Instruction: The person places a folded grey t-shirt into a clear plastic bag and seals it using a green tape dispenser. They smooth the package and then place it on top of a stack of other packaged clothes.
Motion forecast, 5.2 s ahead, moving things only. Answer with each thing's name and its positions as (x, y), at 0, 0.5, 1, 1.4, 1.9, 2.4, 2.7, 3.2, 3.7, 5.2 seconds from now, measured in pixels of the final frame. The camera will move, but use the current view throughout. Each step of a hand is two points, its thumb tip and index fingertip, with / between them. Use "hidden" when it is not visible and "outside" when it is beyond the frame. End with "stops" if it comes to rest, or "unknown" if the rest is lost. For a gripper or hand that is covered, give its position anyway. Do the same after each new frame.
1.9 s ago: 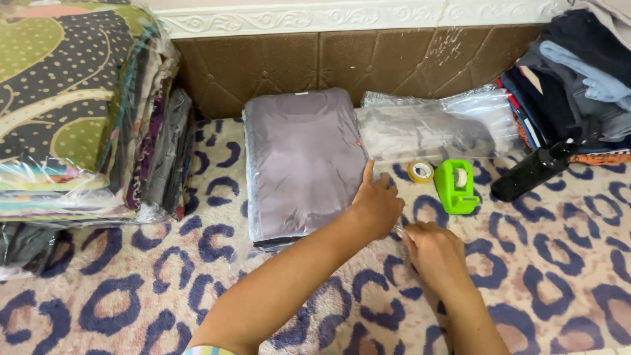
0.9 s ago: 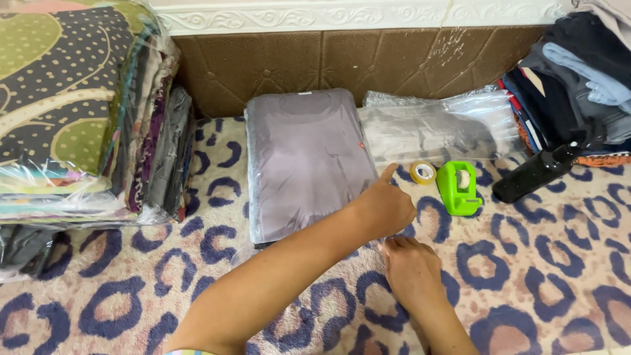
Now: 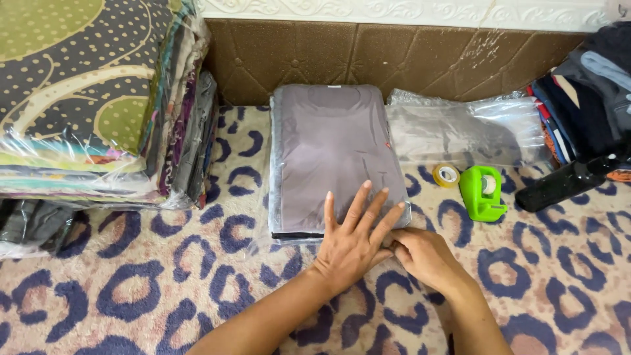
piece of clear tape: hidden hidden hidden hidden hidden hidden (497, 216) (502, 220) (424, 251) (404, 250)
left hand: (396, 251)/(401, 203) (374, 223)/(389, 195) (375, 228)/(386, 194) (377, 230)/(387, 194) (377, 229)/(387, 193) (376, 228)/(387, 193) (376, 230)/(386, 194) (382, 229)/(388, 212) (420, 261)/(399, 242) (407, 247)/(413, 261)
right hand: (401, 249)/(393, 246) (414, 251)/(406, 246) (503, 201)/(505, 197) (496, 202)/(497, 199) (502, 203)/(502, 205) (499, 216)/(503, 216) (494, 217)/(496, 214) (506, 225)/(511, 226) (430, 251)/(430, 252) (409, 254)/(403, 256)

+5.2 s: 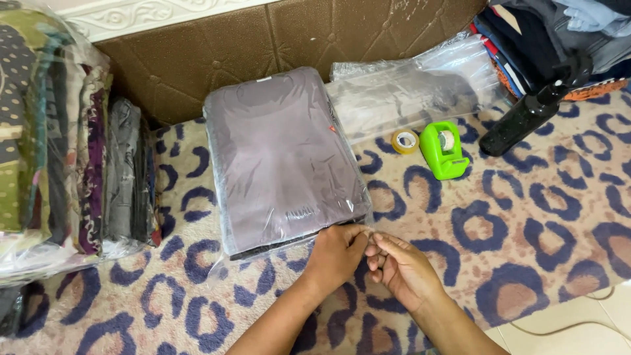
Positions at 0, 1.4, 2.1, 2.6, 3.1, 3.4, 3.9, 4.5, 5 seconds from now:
left hand: (366, 233)/(376, 246) (346, 239)/(334, 236) (227, 224)/(217, 213) (275, 247)/(215, 201) (231, 274)/(215, 253) (215, 277)/(202, 300) (198, 268)/(205, 301) (205, 279)/(201, 284) (184, 290)/(189, 296)
right hand: (376, 236)/(371, 239) (366, 223)/(355, 228) (339, 227)/(349, 226) (322, 245)/(325, 239) (266, 265)/(250, 253) (257, 267)/(240, 255) (256, 270)/(239, 254) (262, 275)/(243, 262) (258, 276)/(243, 264)

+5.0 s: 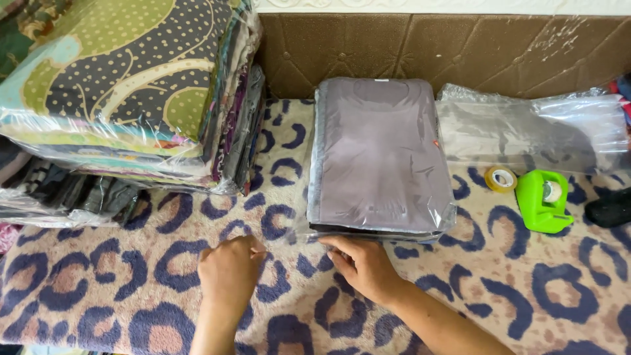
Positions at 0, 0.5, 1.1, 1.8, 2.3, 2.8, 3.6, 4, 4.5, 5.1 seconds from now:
left hand: (257, 244)/(259, 251) (293, 239)/(278, 253) (322, 252)/(321, 251) (320, 243)/(327, 239) (342, 240)/(323, 232) (341, 237)/(332, 241) (345, 235)/(336, 238) (342, 237)/(333, 237) (341, 238)/(335, 239) (341, 239)/(331, 242)
right hand: (328, 256)/(319, 240) (327, 252)/(318, 232) (333, 254)/(323, 239) (328, 258)/(330, 252) (337, 246)/(339, 241) (343, 238)/(347, 246) (571, 219)/(568, 216) (559, 212)/(562, 212) (557, 212)/(561, 215) (556, 231)/(557, 231)

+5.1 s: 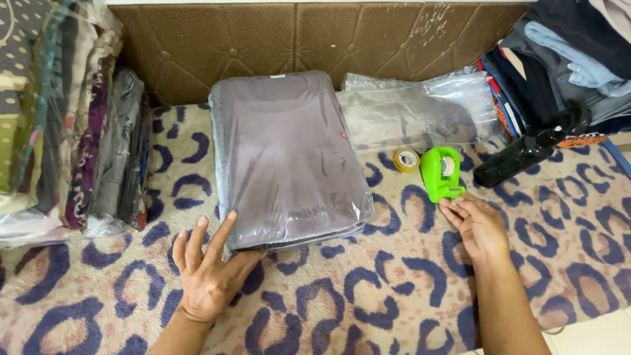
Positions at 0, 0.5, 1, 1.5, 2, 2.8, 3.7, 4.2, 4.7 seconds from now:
piece of clear tape: hidden (455, 198) (358, 249) (284, 279) (284, 277) (252, 276) (269, 261) (279, 272) (267, 266)
left hand: (263, 257)/(255, 262) (265, 250)/(252, 260) (264, 255)/(260, 255) (211, 271)/(213, 264) (245, 265)/(249, 274) (262, 272)/(270, 264) (240, 260)/(243, 266) (262, 264)/(252, 265) (261, 268)/(252, 268)
right hand: (458, 199)/(459, 199) (458, 199)/(457, 203) (368, 262)/(366, 257) (284, 286)/(286, 283) (291, 289)/(291, 288) (257, 286)/(258, 265) (277, 268)/(273, 254) (282, 277)/(284, 269) (269, 274)/(275, 268)

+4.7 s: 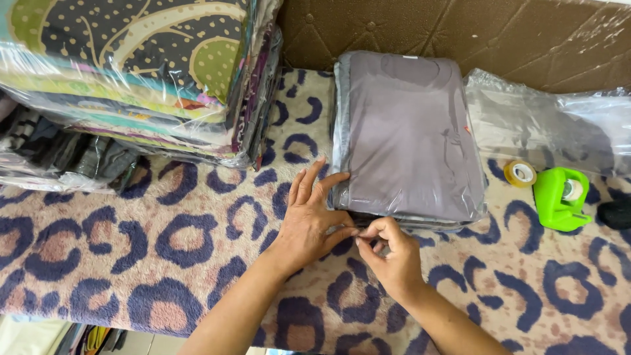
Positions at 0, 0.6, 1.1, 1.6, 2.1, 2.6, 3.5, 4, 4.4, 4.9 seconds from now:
left hand: (360, 232)/(349, 230) (357, 232)/(348, 232) (357, 235)/(351, 234) (361, 226)/(343, 228) (364, 229)/(348, 225) (363, 230)/(343, 225) (360, 233)/(345, 230) (353, 225)/(343, 227) (346, 217)/(335, 225) (350, 216)/(337, 223)
right hand: (358, 241)/(367, 238) (368, 246)/(378, 244) (357, 243)/(366, 235) (356, 244)/(368, 235) (353, 244)/(365, 238) (356, 237)/(360, 227) (352, 232)/(363, 221) (356, 234)/(364, 220) (356, 256)/(361, 252) (351, 236)/(357, 230)

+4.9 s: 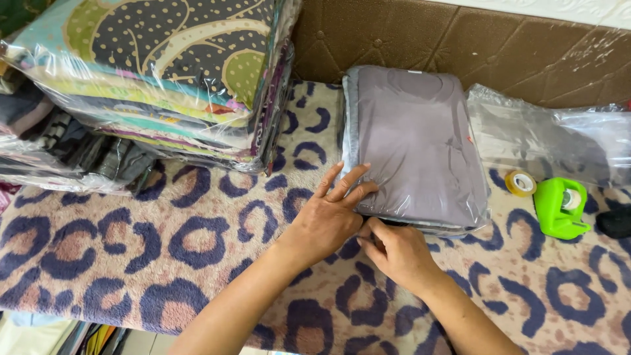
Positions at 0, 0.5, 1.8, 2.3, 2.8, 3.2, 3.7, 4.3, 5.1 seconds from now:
left hand: (360, 222)/(348, 229) (365, 229)/(356, 228) (366, 222)/(357, 230) (358, 229)/(368, 226) (375, 228)/(376, 218) (366, 222)/(369, 224) (375, 224)/(380, 193) (370, 227)/(372, 193) (372, 133)/(365, 136)
right hand: (360, 242)/(366, 236) (361, 240)/(368, 233) (371, 241)/(378, 240) (376, 239)/(380, 237) (376, 236)/(381, 238) (376, 237)/(383, 236) (397, 240)/(396, 239) (493, 201)/(492, 185) (467, 155)/(452, 151)

